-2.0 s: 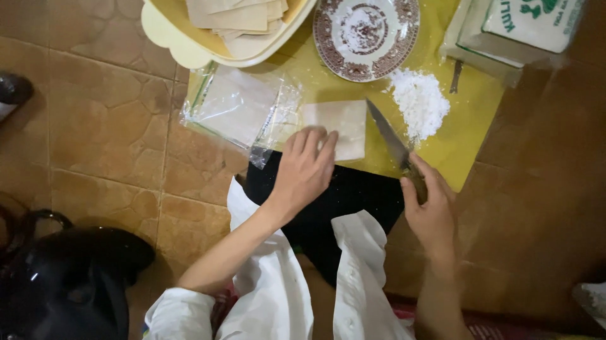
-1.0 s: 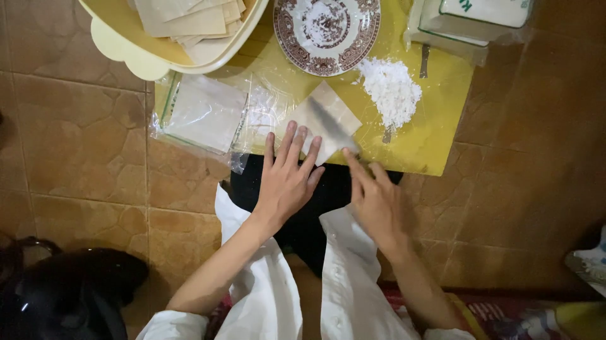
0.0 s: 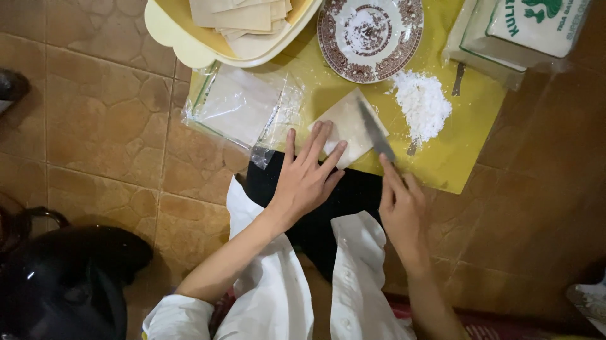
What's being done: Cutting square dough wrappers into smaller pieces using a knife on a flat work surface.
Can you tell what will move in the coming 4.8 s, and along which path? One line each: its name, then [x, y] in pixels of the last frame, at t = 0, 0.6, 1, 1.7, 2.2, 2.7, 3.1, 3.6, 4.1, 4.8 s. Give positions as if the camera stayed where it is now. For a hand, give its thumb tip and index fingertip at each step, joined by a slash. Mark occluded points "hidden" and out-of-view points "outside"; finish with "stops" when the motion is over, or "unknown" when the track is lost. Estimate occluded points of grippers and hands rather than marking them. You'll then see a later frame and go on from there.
kitchen knife with wooden handle: [382, 145] [391, 146] [362, 155] [394, 146] [380, 153] [385, 150] [399, 145] [417, 146] [384, 147] [390, 153]
square dough wrapper: [348, 129] [348, 127] [356, 126] [358, 128] [364, 126] [360, 128] stops
right hand: [383, 181]/[378, 156] [391, 180]/[384, 154] [369, 185]/[361, 163] [394, 180]/[388, 153] [382, 184]/[377, 160] [389, 180]/[384, 155] [398, 175]/[394, 149] [414, 181]/[412, 156] [381, 185]/[377, 158] [394, 184]/[389, 158]

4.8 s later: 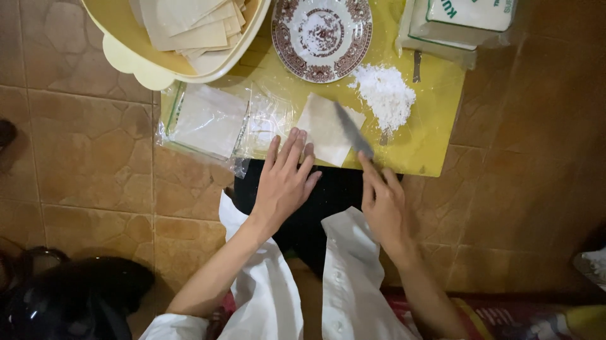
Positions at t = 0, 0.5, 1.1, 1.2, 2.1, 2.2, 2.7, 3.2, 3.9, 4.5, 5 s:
kitchen knife with wooden handle: [362, 146] [380, 137] [344, 150] [343, 149] [363, 140] [370, 139] [354, 147] [366, 140] [405, 134] [328, 146] [340, 136]
square dough wrapper: [329, 129] [327, 128] [322, 122] [322, 121] [321, 120] [321, 121] [324, 124] [322, 125] [324, 130] [313, 121] [313, 120]
left hand: [322, 171]/[312, 147] [319, 175]/[312, 147] [323, 167]/[319, 141] [322, 166]/[320, 141] [321, 166]/[320, 141] [322, 166]/[320, 141] [331, 172]/[332, 144] [327, 170]/[330, 144] [304, 127]/[303, 133] [314, 166]/[310, 142] [314, 166]/[308, 145]
right hand: [370, 176]/[362, 152] [383, 171]/[376, 146] [350, 180]/[341, 157] [353, 179]/[343, 154] [366, 174]/[358, 149] [375, 171]/[368, 146] [360, 177]/[350, 155] [372, 174]/[362, 148] [407, 170]/[405, 144] [340, 174]/[327, 153] [349, 167]/[338, 144]

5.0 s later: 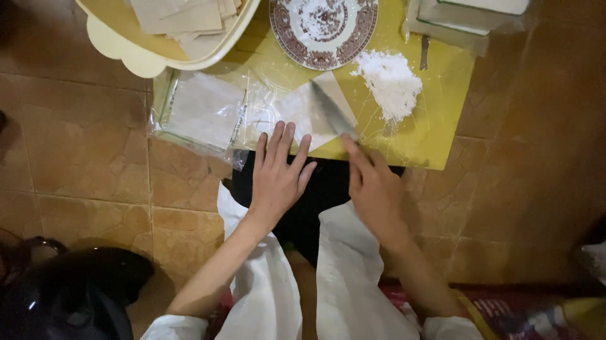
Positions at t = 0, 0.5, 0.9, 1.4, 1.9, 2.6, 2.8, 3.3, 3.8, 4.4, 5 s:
kitchen knife with wooden handle: [345, 128] [411, 129] [374, 143] [345, 148] [348, 144] [366, 132] [356, 135] [362, 134] [364, 134] [379, 133] [366, 138]
square dough wrapper: [316, 111] [327, 117] [320, 126] [330, 117] [328, 117] [327, 119] [329, 120] [332, 122] [333, 122] [329, 125] [336, 127]
left hand: [317, 159]/[311, 137] [345, 149]/[346, 116] [297, 146]/[308, 151] [330, 171]/[334, 149] [321, 169]/[327, 149] [318, 171]/[325, 151] [318, 172]/[323, 153] [325, 172]/[327, 147] [326, 172]/[329, 146] [326, 175]/[330, 148] [317, 147]/[323, 137]
right hand: [354, 161]/[342, 137] [417, 165]/[412, 139] [388, 170]/[375, 151] [363, 177]/[347, 158] [362, 174]/[348, 151] [375, 163]/[363, 139] [365, 169]/[353, 145] [366, 168]/[357, 142] [369, 168]/[360, 145] [382, 167]/[373, 144] [371, 168]/[360, 147]

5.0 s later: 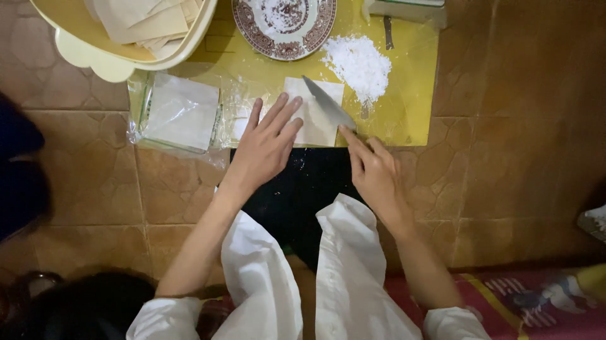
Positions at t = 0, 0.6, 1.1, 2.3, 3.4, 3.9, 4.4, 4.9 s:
kitchen knife with wooden handle: [343, 119] [336, 122] [342, 116] [333, 120] [330, 129] [360, 107] [355, 108] [352, 111]
square dough wrapper: [312, 112] [312, 110] [311, 114] [311, 108] [312, 107] [310, 107] [309, 125] [245, 97]
left hand: [296, 135]/[301, 124] [315, 150]/[310, 126] [319, 156]/[311, 127] [317, 147]/[310, 118] [316, 156]/[312, 126] [312, 158]/[312, 130] [295, 139]/[300, 134] [206, 90]/[200, 62]
right hand: [352, 148]/[339, 129] [346, 152]/[334, 129] [351, 148]/[341, 124] [344, 151]/[331, 128] [345, 157]/[330, 139] [370, 140]/[359, 116] [364, 139]/[351, 113] [245, 90]/[249, 72]

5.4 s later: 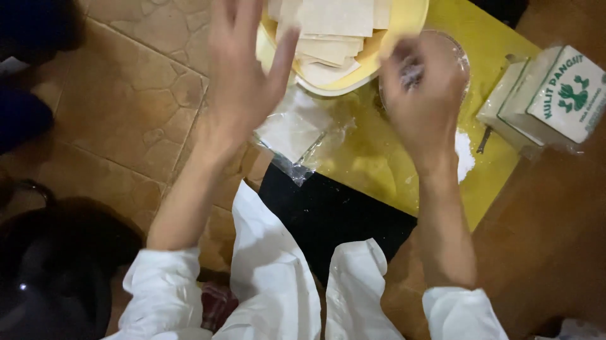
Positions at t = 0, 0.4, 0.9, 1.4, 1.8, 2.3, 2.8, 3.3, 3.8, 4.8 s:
kitchen knife with wooden handle: [435, 194] [433, 196] [433, 196] [439, 190] [444, 185] [441, 193] [452, 193] [448, 195] [446, 196] [432, 190]
square dough wrapper: [290, 127] [290, 127] [301, 126] [409, 186] [388, 172] [389, 165] [386, 165] [381, 168] [380, 166] [379, 162]
clear plastic bag with green print: [295, 133] [293, 128] [294, 127] [311, 122] [308, 133] [308, 133] [308, 133] [308, 133] [308, 133] [248, 160]
left hand: [288, 45]/[277, 16] [277, 146]/[274, 125] [285, 144]/[277, 120] [349, 170]/[354, 150] [376, 182]/[384, 173] [375, 191]/[388, 176] [379, 196]/[379, 178] [364, 173]/[381, 178] [370, 174]/[383, 179] [235, 161]/[236, 147]
right hand: [377, 59]/[385, 51] [329, 129]/[329, 115] [330, 125]/[337, 117] [428, 171]/[432, 152] [432, 203]/[445, 186] [438, 221]/[446, 200] [449, 222]/[457, 202] [445, 219]/[451, 199] [445, 219]/[449, 199] [434, 214]/[438, 194]

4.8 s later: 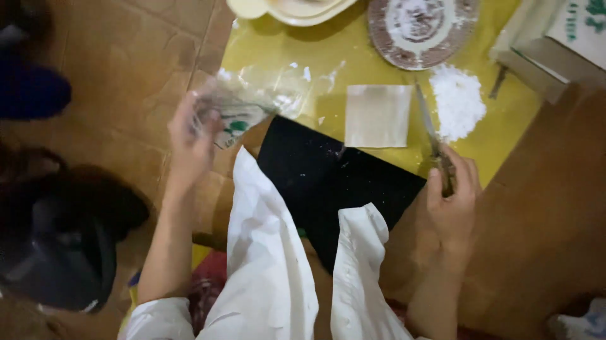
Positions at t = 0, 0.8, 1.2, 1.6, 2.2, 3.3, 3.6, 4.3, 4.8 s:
kitchen knife with wooden handle: [434, 142] [448, 142] [421, 142] [405, 141] [406, 141] [414, 143] [447, 145] [414, 148] [423, 150]
square dough wrapper: [378, 116] [378, 116] [378, 120] [378, 121] [378, 121] [379, 123] [389, 126] stops
clear plastic bag with green print: [232, 111] [256, 124] stops
left hand: [218, 113]/[219, 98] [252, 115]/[246, 107] [371, 155]/[383, 125] [376, 161]/[382, 128] [375, 160]/[382, 129] [375, 161]/[382, 130] [389, 171]/[395, 136] [373, 166]/[387, 141] [375, 165]/[388, 140]
right hand: [436, 169]/[441, 147] [449, 170]/[457, 149] [424, 174]/[420, 156] [408, 172]/[403, 146] [404, 172]/[400, 147] [415, 173]/[411, 149] [440, 179]/[442, 153] [411, 181]/[411, 155] [418, 182]/[417, 157]

